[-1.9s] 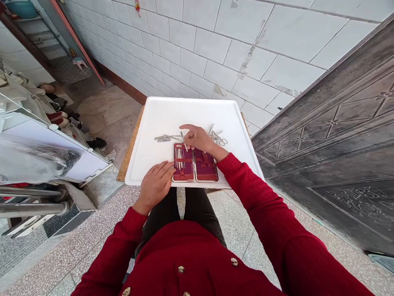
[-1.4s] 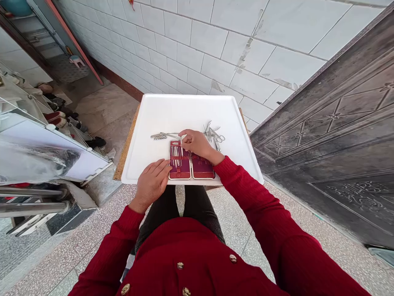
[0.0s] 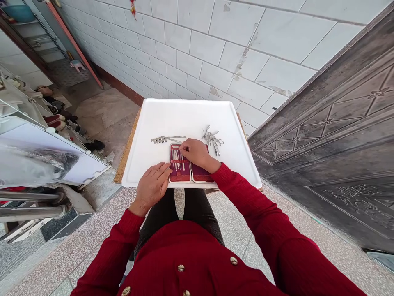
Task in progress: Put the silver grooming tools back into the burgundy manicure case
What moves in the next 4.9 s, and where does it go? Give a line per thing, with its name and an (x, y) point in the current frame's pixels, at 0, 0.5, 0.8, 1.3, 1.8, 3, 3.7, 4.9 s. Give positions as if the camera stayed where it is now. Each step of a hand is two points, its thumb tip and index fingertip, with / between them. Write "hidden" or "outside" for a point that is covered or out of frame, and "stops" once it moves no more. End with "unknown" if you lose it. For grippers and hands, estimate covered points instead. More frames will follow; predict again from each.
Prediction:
thin silver manicure stick: (177, 136) (177, 136) (177, 136) (174, 135) (178, 136) (185, 139) (186, 149) (184, 155)
right hand: (183, 150)/(180, 152) (187, 135)/(185, 139) (183, 135)/(182, 137) (183, 136)/(182, 138) (185, 137)/(184, 136) (186, 133)/(187, 134) (183, 142)/(187, 139) (183, 146)/(183, 149)

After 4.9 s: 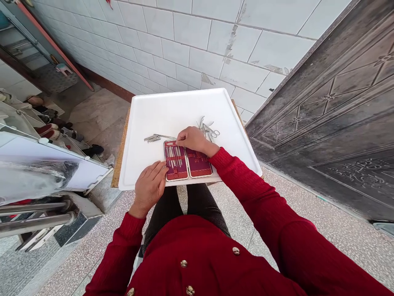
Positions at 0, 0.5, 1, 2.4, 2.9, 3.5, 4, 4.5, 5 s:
long flat silver manicure tool: (166, 136) (166, 136) (163, 138) (177, 147) (177, 153) (181, 153) (179, 151) (182, 145) (183, 144)
left hand: (162, 176)/(169, 169) (162, 177)/(169, 170) (162, 177)/(170, 170) (165, 155)/(171, 155) (173, 159)/(177, 159) (179, 161)/(180, 164) (172, 164)/(173, 164) (173, 179)/(172, 171) (172, 179)/(171, 170)
right hand: (177, 142)/(178, 145) (176, 135)/(175, 139) (170, 136)/(168, 136) (182, 135)/(173, 142) (171, 141)/(172, 143) (177, 143)/(174, 145) (172, 139)/(175, 137) (181, 132)/(182, 130) (181, 131)/(181, 129)

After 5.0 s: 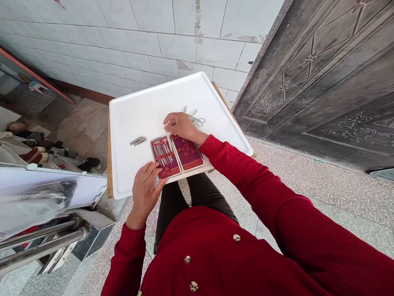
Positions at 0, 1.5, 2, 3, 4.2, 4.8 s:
long flat silver manicure tool: (169, 141) (176, 153) hidden hidden (150, 164) (150, 164)
left hand: (165, 178)/(163, 170) (164, 177)/(162, 169) (164, 177)/(162, 170) (151, 166)/(153, 164) (157, 171)/(160, 166) (156, 171)/(159, 165)
right hand: (165, 128)/(164, 126) (163, 137)/(167, 140) (184, 86)/(189, 101) (190, 97)/(196, 109) (143, 142)/(145, 142) (144, 143)/(145, 143)

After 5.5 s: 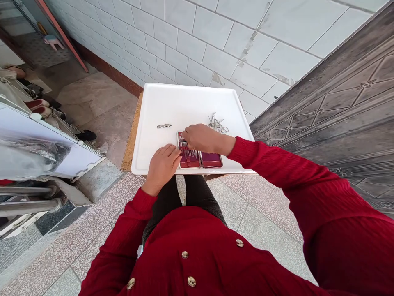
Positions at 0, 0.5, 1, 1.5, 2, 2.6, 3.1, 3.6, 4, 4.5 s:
silver nail clipper: (183, 141) (194, 162) (193, 163) (188, 165) stops
silver nail clipper: (164, 126) (164, 126) (164, 126) (164, 126) (164, 126) (162, 127) (179, 134) (194, 158) (190, 159) (187, 159)
right hand: (188, 142)/(185, 141) (201, 161)/(199, 165) (201, 164)/(197, 166) (191, 166)/(192, 169) (180, 148)/(185, 154) (167, 128)/(166, 127) (185, 138)/(183, 135) (200, 159)/(199, 161) (193, 160)/(194, 162) (187, 161)/(188, 165)

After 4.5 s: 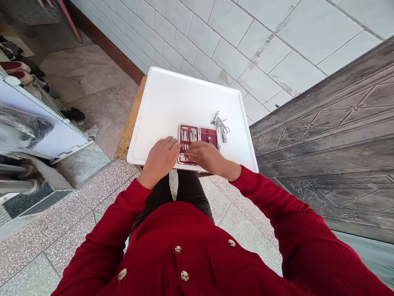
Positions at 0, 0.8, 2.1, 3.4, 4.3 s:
small silver tweezers: hidden (223, 119) (223, 116) (215, 122) (214, 121)
left hand: (178, 151)/(181, 148) (175, 147)/(179, 144) (191, 122)/(197, 127) (192, 122)/(197, 128) (195, 123)/(197, 128)
right hand: (186, 156)/(186, 161) (230, 112)/(226, 115) (220, 117)/(218, 116) (218, 121)/(215, 123) (216, 123)/(212, 125)

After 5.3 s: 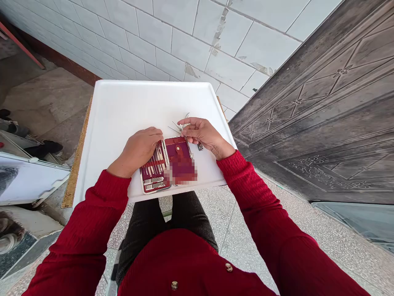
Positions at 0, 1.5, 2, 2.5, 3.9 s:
small silver tweezers: (184, 129) (185, 145) (185, 147) (185, 150) hidden
right hand: (179, 135)/(178, 126) (179, 139)/(183, 134) (180, 142)/(184, 139) (180, 144)/(185, 143) (195, 123)/(195, 127)

